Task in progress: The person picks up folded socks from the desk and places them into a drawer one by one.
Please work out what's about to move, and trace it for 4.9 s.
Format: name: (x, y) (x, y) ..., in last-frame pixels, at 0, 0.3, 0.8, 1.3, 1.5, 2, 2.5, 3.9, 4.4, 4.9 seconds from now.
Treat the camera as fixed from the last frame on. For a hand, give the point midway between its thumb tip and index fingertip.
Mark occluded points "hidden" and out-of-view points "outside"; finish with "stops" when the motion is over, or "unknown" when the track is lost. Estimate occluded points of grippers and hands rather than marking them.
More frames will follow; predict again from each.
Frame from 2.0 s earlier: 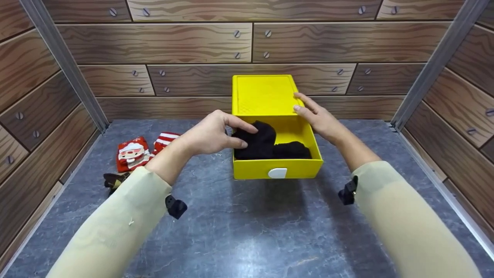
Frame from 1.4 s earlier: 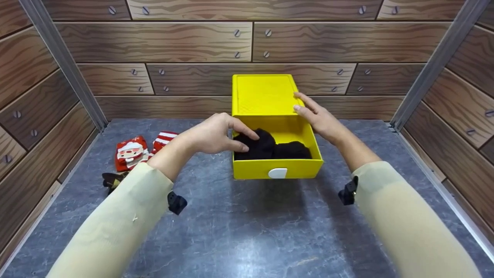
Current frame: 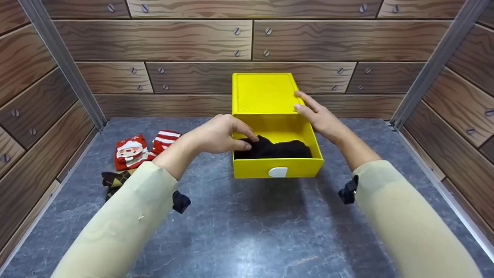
yellow drawer with white handle: (277, 161) (277, 161) (277, 161) (277, 161) (277, 161) (277, 161) (279, 160) (271, 127) stops
left hand: (262, 148) (261, 140) (269, 156) (276, 184) (277, 188) (285, 182) (288, 172) (277, 133) (276, 130) (276, 129)

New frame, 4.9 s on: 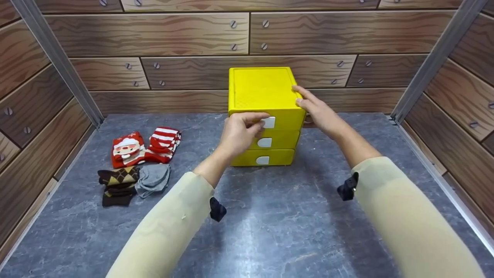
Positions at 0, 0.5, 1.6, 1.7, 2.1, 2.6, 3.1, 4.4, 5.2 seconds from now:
yellow drawer with white handle: (266, 141) (266, 141) (266, 141) (266, 141) (266, 140) (266, 141) (266, 145) (270, 169) (272, 181)
left hand: (274, 124) (265, 130) (269, 145) (270, 145) (271, 144) (270, 144) (272, 149) (275, 181) (277, 196)
right hand: (300, 98) (300, 98) (301, 98) (301, 98) (301, 97) (300, 98) (293, 111) stops

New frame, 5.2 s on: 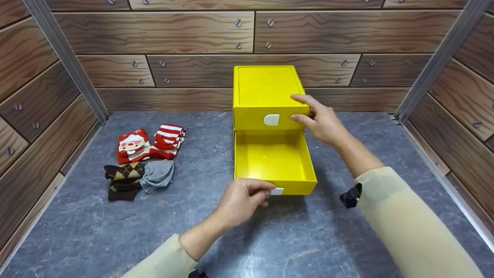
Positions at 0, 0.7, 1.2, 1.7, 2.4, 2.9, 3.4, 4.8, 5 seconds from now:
brown argyle socks: (124, 181) (124, 181) (124, 181) (124, 181) (124, 181) (126, 180) (126, 181) (141, 152) (167, 146)
left hand: (280, 193) (273, 196) (204, 168) (139, 145) (139, 166) (140, 173) (140, 174) (151, 146) (176, 140)

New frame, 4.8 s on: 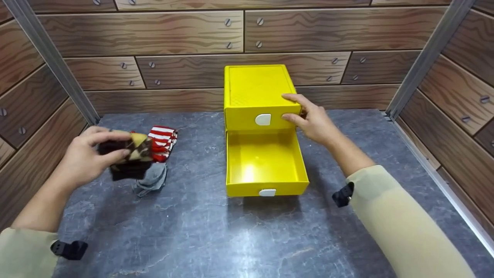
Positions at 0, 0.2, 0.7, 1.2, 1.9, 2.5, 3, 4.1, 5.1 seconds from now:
brown argyle socks: (130, 155) (156, 149) (233, 150) (271, 159) (278, 169) stops
left hand: (141, 149) (167, 142) (242, 142) (280, 151) (287, 166) (288, 172) (283, 161) (155, 154) (161, 180)

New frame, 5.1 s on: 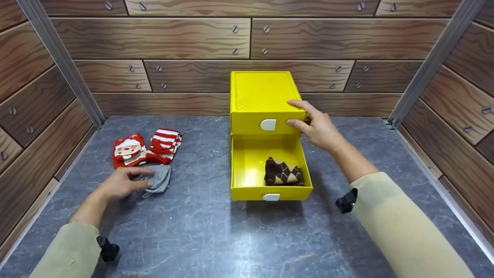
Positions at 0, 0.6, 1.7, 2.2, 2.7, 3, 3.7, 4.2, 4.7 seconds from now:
gray folded socks: (155, 179) (155, 179) (160, 173) (200, 157) (243, 156) (251, 160) (252, 168) stops
left hand: (164, 182) (166, 184) (169, 176) (208, 163) (249, 160) (258, 162) (259, 175) stops

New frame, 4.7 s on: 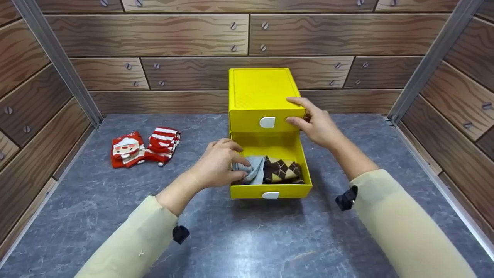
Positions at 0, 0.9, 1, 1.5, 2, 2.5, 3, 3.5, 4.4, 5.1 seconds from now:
yellow drawer with white handle: (271, 184) (271, 184) (271, 184) (271, 184) (271, 182) (271, 169) (267, 153) (265, 146) (265, 141) (265, 141)
left hand: (256, 173) (273, 205) (274, 206) (280, 201) (279, 194) (276, 177) (274, 157) (272, 149) (271, 144) (271, 144)

